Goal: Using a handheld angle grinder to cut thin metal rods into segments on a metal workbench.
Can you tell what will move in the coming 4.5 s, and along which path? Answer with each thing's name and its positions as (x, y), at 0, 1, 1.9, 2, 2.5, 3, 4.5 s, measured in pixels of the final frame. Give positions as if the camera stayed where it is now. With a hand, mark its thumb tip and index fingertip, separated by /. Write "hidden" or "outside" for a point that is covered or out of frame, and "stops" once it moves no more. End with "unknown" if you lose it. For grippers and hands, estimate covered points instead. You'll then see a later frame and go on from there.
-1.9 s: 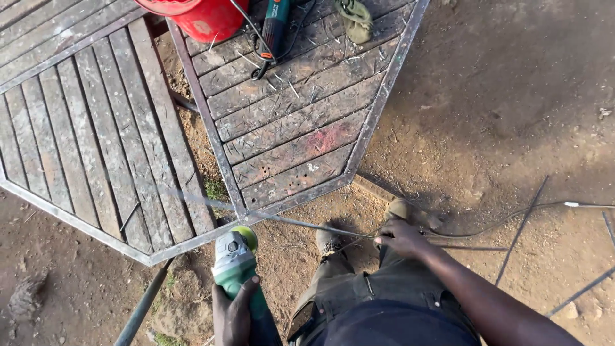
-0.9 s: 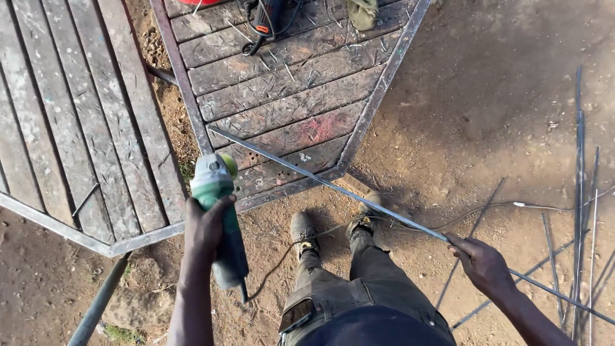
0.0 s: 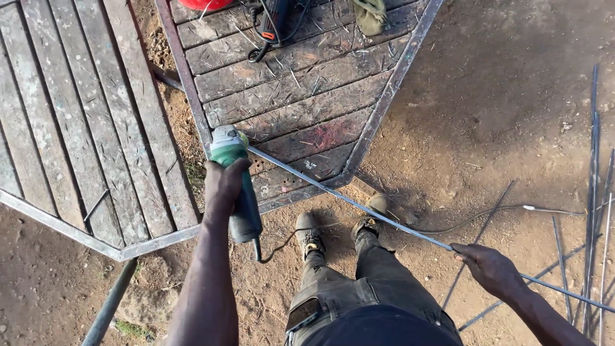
green angle grinder: (235, 183) (315, 239) (225, 187) (209, 175) (286, 219) (340, 243) (255, 282)
long thin metal rod: (432, 240) (423, 238) (420, 232) (422, 234) (411, 223) (398, 216) (326, 176)
left hand: (249, 163)/(225, 165) (334, 223)/(308, 217) (239, 167)/(213, 171) (222, 155)/(214, 160) (311, 203)/(283, 197) (367, 238)/(335, 216) (271, 267)/(250, 267)
right hand: (463, 257)/(453, 245) (460, 257)/(450, 245) (457, 250)/(447, 241) (455, 250)/(446, 241) (442, 235)/(430, 230) (422, 229)/(412, 224) (367, 204)/(364, 188)

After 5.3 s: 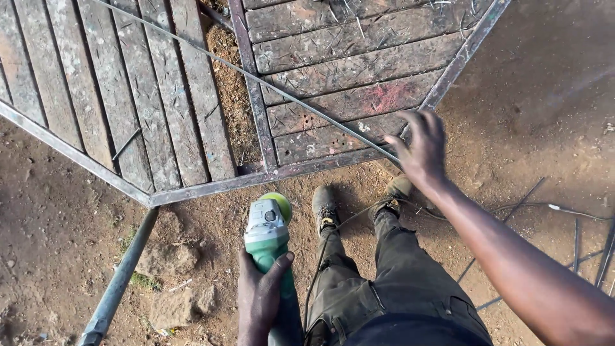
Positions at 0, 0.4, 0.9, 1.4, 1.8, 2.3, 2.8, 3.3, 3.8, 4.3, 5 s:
green angle grinder: (272, 267) (264, 250) (264, 198) (267, 134) (304, 153) (344, 189) (386, 212) (375, 211) (347, 186) (404, 221) (273, 209)
long thin metal rod: (245, 73) (287, 99) (294, 104) (282, 103) (283, 103) (277, 101) (278, 98) (275, 89) (274, 86) (266, 81) (312, 110)
left hand: (288, 256)/(265, 252) (281, 234)/(257, 232) (279, 179)/(258, 175) (285, 113)/(260, 116) (326, 133)/(302, 135) (368, 174)/(338, 166) (416, 201)/(379, 187) (406, 200)/(366, 184) (374, 169)/(338, 163) (435, 214)/(398, 197) (293, 186)/(266, 185)
right hand: (386, 137)/(399, 115) (481, 232)/(496, 211) (498, 236)/(494, 219) (497, 231)/(486, 218) (496, 226)/(485, 220) (497, 226)/(485, 214) (490, 220)/(478, 214) (485, 208)/(471, 202) (480, 206)/(465, 200) (470, 205)/(463, 198) (534, 206)/(526, 195)

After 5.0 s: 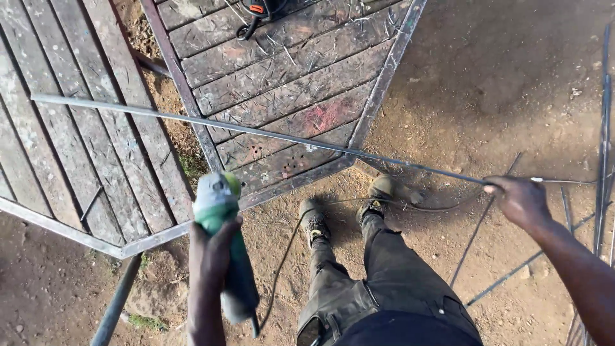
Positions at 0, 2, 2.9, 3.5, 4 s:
green angle grinder: (225, 245) (239, 274) (272, 180) (312, 198) (363, 225)
long thin metal rod: (269, 134) (371, 123) (460, 225) (457, 217) (458, 218)
left hand: (238, 220)/(218, 223) (250, 257)/(229, 248) (291, 158)/(263, 163) (334, 177)/(302, 178) (391, 213)/(353, 198)
right hand: (491, 190)/(483, 180) (434, 186)/(424, 176) (419, 207)/(411, 203) (426, 203)/(410, 194) (417, 201)/(415, 200)

